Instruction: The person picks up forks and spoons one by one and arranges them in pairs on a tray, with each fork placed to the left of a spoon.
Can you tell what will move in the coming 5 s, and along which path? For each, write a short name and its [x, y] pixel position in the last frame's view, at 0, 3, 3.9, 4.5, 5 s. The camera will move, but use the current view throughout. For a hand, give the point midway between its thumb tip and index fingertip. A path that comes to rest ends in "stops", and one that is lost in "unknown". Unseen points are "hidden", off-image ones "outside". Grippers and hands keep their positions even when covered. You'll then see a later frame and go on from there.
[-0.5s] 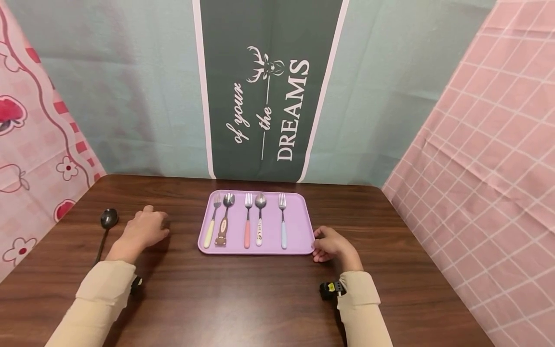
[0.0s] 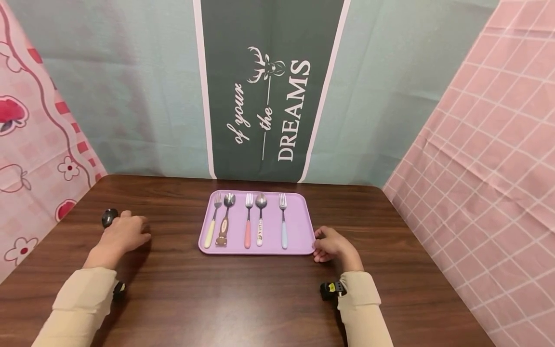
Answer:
black spoon: [107, 227] hidden hidden [143, 224] [157, 220]

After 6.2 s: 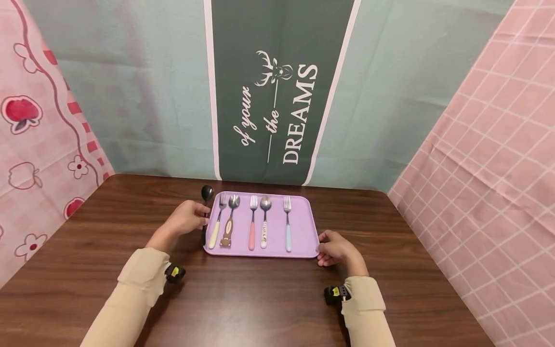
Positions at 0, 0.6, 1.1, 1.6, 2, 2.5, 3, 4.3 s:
black spoon: [206, 214] [225, 216] [243, 216] [261, 217] [270, 218] [282, 220] [292, 221] [299, 223]
left hand: [211, 218] [230, 218] [249, 218] [267, 221] [278, 220] [290, 223] [301, 223] [309, 231]

